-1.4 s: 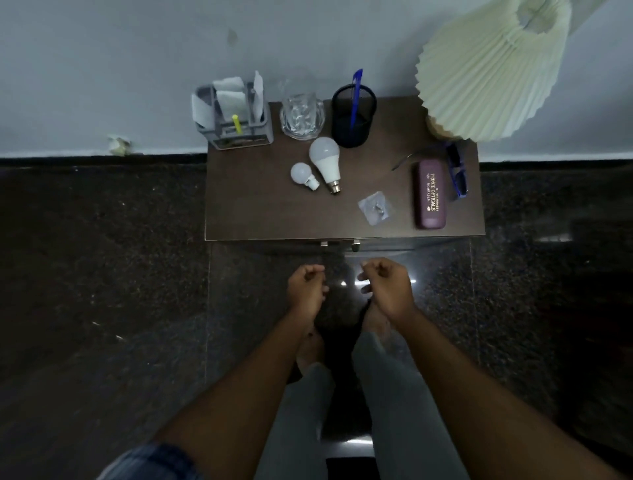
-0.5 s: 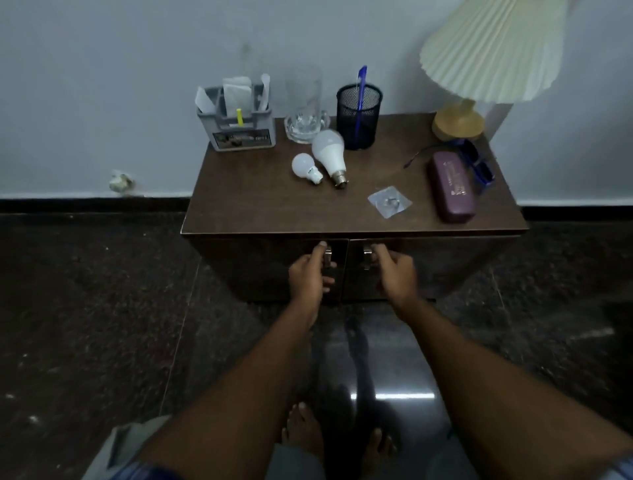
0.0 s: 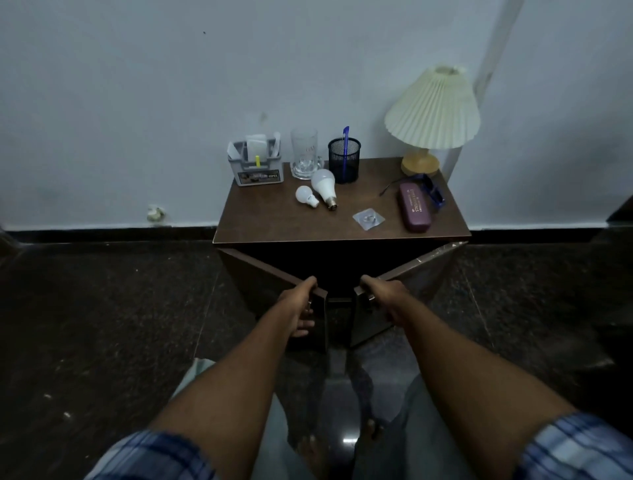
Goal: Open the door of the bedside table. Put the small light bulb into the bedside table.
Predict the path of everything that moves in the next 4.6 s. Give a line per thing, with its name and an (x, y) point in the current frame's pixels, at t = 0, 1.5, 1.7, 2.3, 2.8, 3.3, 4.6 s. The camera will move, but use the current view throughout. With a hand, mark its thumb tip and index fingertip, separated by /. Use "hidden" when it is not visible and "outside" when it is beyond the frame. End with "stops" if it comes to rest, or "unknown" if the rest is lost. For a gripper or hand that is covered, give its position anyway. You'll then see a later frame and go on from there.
dark brown cabinet door: (272, 295) (225, 303) (227, 295) (224, 289) stops
dark brown cabinet door: (408, 289) (457, 300) (457, 299) (459, 286) stops
left hand: (317, 279)/(315, 300) (226, 333)/(204, 324) (231, 313)/(199, 298) (277, 282)/(268, 276) (319, 225)/(313, 229) (351, 263)/(348, 260) (294, 219)/(290, 204)
right hand: (357, 277)/(369, 294) (461, 334)/(466, 326) (465, 336)/(482, 310) (403, 281)/(418, 272) (377, 270)/(388, 274) (374, 254)/(381, 265) (309, 212)/(310, 203)

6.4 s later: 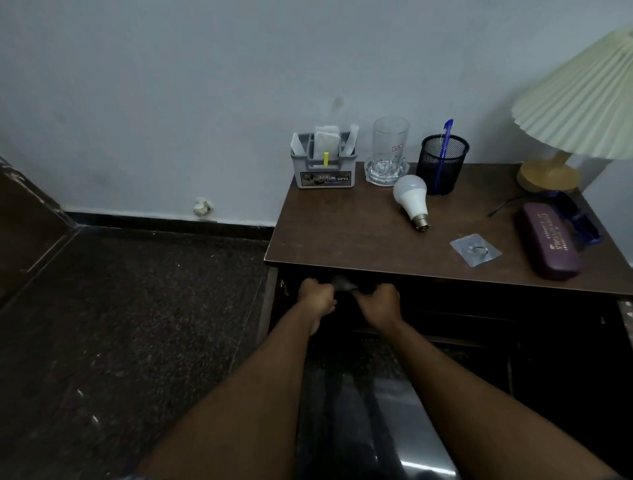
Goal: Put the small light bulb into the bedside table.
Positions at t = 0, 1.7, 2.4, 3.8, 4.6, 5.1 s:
small white light bulb: (342, 284) hidden hidden hidden hidden (327, 274)
large white light bulb: (412, 200) (412, 200) (412, 200) (389, 210) (377, 286) (383, 298)
left hand: (331, 289)/(326, 286) (331, 283)/(333, 281) (366, 293)/(375, 288) (396, 239)/(382, 220) (366, 277)/(350, 279) (368, 295)/(364, 294)
right hand: (352, 290)/(360, 293) (359, 283)/(360, 278) (371, 304)/(375, 304) (411, 230)/(411, 227) (415, 300)/(416, 290) (413, 309)/(418, 303)

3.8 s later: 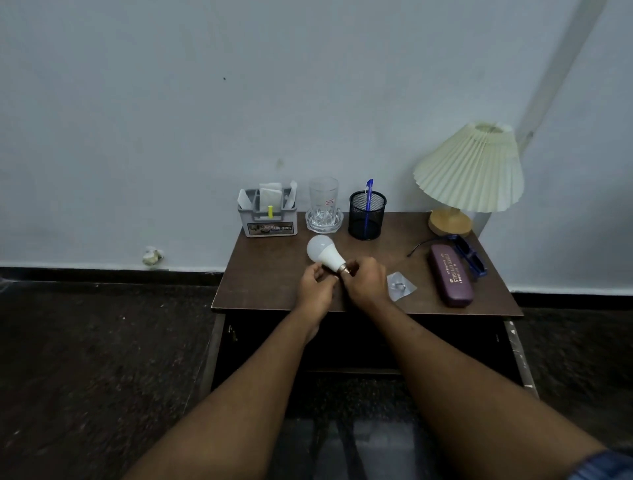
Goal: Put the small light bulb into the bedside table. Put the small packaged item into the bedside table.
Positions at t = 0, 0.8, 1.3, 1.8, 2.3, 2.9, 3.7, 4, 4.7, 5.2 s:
large white light bulb: (326, 254) (316, 325) (325, 336) (316, 320) hidden hidden hidden hidden hidden hidden
left hand: (332, 279)/(321, 263) (304, 316)/(292, 319) (311, 332)/(308, 332) (304, 323)/(300, 324) (299, 323)/(301, 323) (297, 324)/(302, 324) (337, 330)/(341, 335) (368, 323)/(375, 322) (389, 295)/(378, 281) (382, 285)/(380, 278)
right hand: (344, 272)/(345, 268) (347, 333)/(348, 324) (350, 342)/(355, 337) (341, 325)/(345, 323) (327, 309)/(330, 310) (321, 312)/(320, 312) (338, 337)/(341, 341) (376, 325)/(376, 332) (405, 292)/(416, 280) (402, 288)/(412, 278)

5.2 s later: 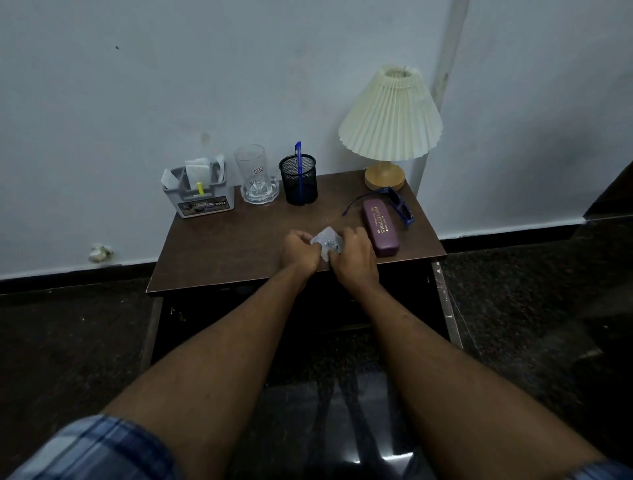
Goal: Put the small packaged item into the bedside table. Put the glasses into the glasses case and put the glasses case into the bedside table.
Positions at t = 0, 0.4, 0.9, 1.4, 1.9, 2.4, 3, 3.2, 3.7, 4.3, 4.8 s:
small clear packaged hook: (327, 242) (319, 246) (310, 301) (309, 303) hidden hidden hidden hidden hidden hidden hidden
blue sunglasses: (399, 205) (399, 205) (399, 205) (399, 205) (399, 205) (399, 205) (399, 205) (399, 205) (399, 205) (399, 205) (406, 193)
left hand: (316, 246)/(313, 240) (305, 253)/(302, 246) (296, 306)/(295, 301) (295, 307)/(295, 304) (298, 297)/(292, 294) (296, 295)/(297, 294) (295, 299)/(297, 296) (298, 303)/(306, 302) (323, 269)/(335, 266) (344, 241)/(351, 237) (344, 245)/(351, 242)
right hand: (333, 246)/(343, 235) (322, 256)/(331, 239) (325, 307)/(322, 307) (323, 301)/(324, 302) (330, 284)/(339, 279) (317, 285)/(327, 286) (310, 296)/(320, 295) (323, 302)/(328, 311) (389, 238)/(390, 240) (404, 223)/(413, 209) (412, 205)/(423, 196)

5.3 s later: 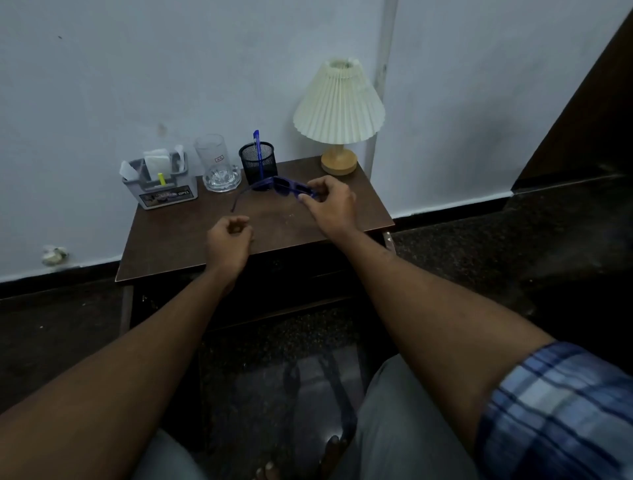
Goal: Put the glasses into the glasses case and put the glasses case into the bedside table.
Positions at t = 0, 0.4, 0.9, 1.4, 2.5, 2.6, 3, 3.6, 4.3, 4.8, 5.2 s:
blue sunglasses: (293, 188) (265, 224) (256, 227) (248, 233) (252, 234) (247, 234) (236, 229) (231, 230) stops
purple glasses case: (336, 204) (336, 204) (336, 204) (336, 204) (336, 204) (336, 204) (336, 204) (335, 199) (284, 211) (240, 257) (261, 257)
left hand: (248, 229)/(249, 224) (229, 250)/(225, 239) (241, 243)/(235, 223) (255, 240)/(236, 232) (224, 242)/(228, 240) (224, 242)/(226, 239) (219, 242)/(214, 236) (313, 214)/(312, 208) (284, 216)/(268, 197) (240, 275)/(228, 251) (254, 286)/(225, 234)
right hand: (302, 198)/(310, 188) (275, 232)/(283, 223) (272, 234)/(279, 226) (251, 229)/(260, 222) (277, 228)/(281, 224) (274, 228)/(275, 225) (259, 231)/(262, 222) (319, 212)/(341, 193) (291, 225)/(290, 201) (246, 267)/(239, 248) (256, 234)/(257, 231)

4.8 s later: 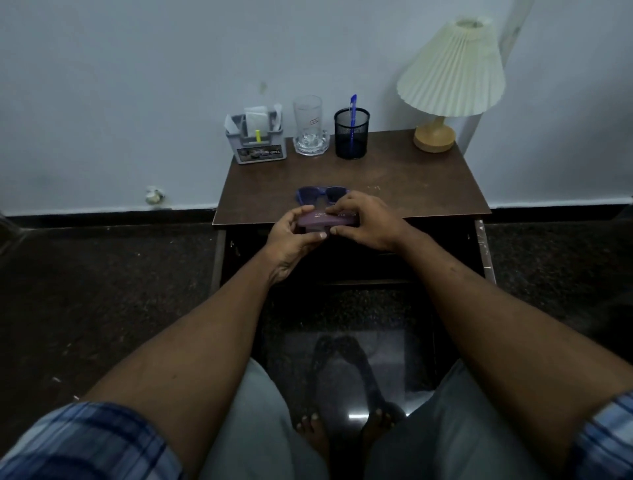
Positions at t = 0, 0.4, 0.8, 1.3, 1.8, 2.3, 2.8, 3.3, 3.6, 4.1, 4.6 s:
blue sunglasses: (322, 195) (322, 195) (319, 195) (318, 194) (331, 175) (323, 213) (324, 223) (335, 221) hidden hidden hidden
purple glasses case: (327, 221) (347, 223) (336, 233) (332, 233) (332, 227) (326, 208) (328, 209) (335, 210) (339, 216) (334, 210) (339, 199)
left hand: (326, 237)/(316, 213) (339, 250)/(316, 196) (328, 259)/(310, 211) (324, 256)/(310, 210) (323, 252)/(307, 203) (321, 241)/(301, 188) (318, 240)/(302, 187) (324, 236)/(310, 191) (325, 215)/(314, 204) (316, 202)/(303, 198) (313, 187)/(310, 195)
right hand: (334, 231)/(330, 211) (348, 200)/(349, 198) (341, 191)/(341, 191) (322, 196)/(325, 184) (335, 177)/(338, 172) (330, 213)/(331, 206) (330, 221)/(331, 212) (361, 187)/(356, 196) (357, 195)/(355, 205) (344, 198)/(350, 198) (358, 180)/(360, 191)

